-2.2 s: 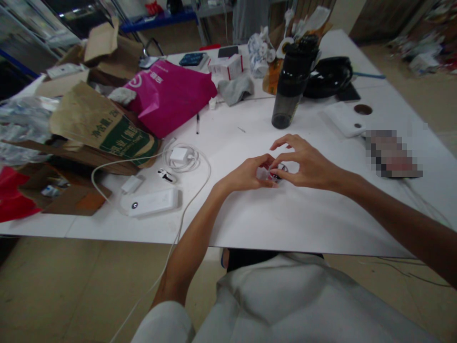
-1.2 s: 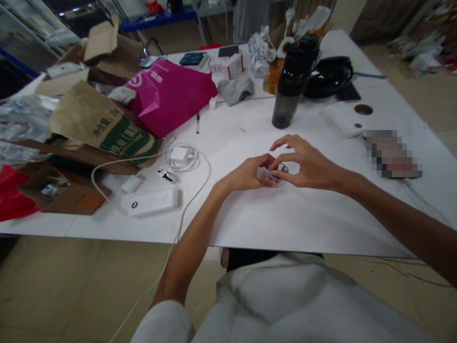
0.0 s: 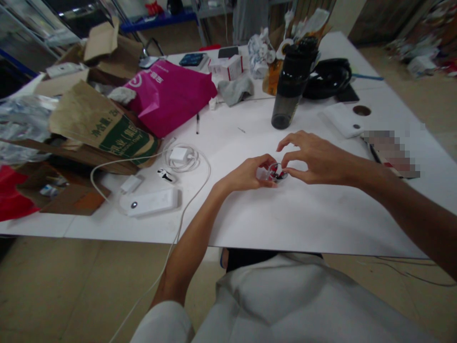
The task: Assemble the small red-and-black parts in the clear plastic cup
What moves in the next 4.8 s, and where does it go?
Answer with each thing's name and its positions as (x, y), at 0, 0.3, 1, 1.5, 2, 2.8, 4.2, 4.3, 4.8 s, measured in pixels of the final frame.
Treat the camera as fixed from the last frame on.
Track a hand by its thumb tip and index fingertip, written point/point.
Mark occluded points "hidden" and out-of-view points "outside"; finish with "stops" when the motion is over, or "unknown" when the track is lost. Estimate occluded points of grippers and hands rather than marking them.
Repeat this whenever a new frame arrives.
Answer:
right hand: (286, 171)/(284, 173) (285, 170)/(284, 172) (281, 174)/(278, 174) (278, 175)/(278, 175) (274, 177)/(272, 178) (277, 172)/(278, 170) (281, 170)/(279, 171) (282, 168)/(280, 168) (283, 166)/(283, 167)

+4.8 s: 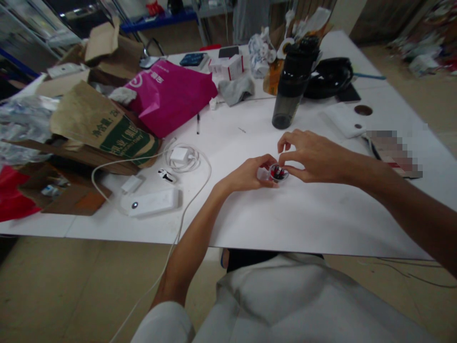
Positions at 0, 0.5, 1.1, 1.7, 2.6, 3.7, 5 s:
right hand: (284, 166)/(284, 167) (287, 167)/(286, 170) (287, 163)/(281, 166) (285, 167)/(283, 167) (286, 165)/(282, 166) (278, 170)/(278, 171) (278, 172)/(276, 173)

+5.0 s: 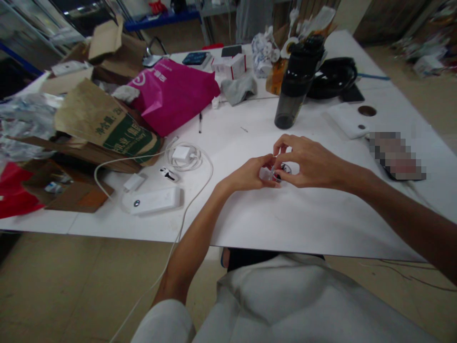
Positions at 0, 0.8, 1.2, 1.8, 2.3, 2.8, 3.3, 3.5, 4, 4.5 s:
right hand: (280, 172)/(278, 173) (281, 172)/(278, 173) (283, 168)/(279, 169) (288, 166)/(284, 168) (287, 165)/(283, 168) (284, 163)/(280, 167) (286, 162)/(281, 166) (290, 167)/(287, 166) (291, 171)/(289, 174) (289, 176)/(288, 179)

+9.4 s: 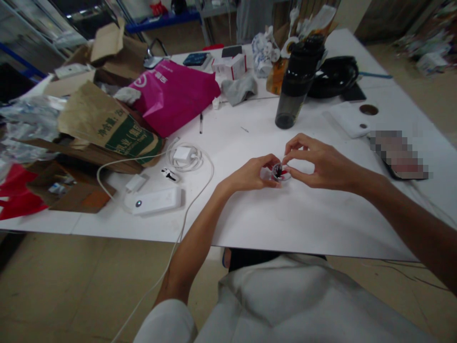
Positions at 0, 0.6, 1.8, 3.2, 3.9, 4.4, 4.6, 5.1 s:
right hand: (288, 171)/(283, 169) (286, 169)/(284, 171) (286, 173)/(281, 171) (288, 181)/(283, 180) (290, 172)/(287, 173) (287, 167)/(283, 168) stops

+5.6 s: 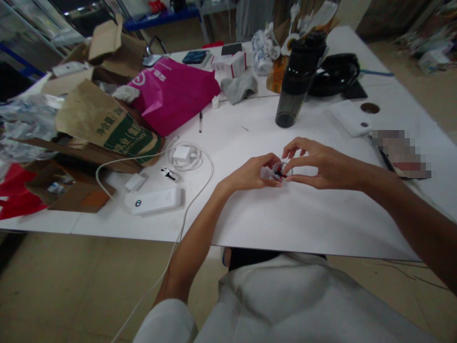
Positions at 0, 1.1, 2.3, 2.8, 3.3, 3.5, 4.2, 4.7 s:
right hand: (288, 179)/(283, 177) (292, 172)/(287, 174) (282, 166)/(282, 167) (282, 165)/(282, 166) (288, 169)/(284, 168) (287, 170)/(280, 168) (288, 170)/(281, 171) (292, 173)/(286, 170)

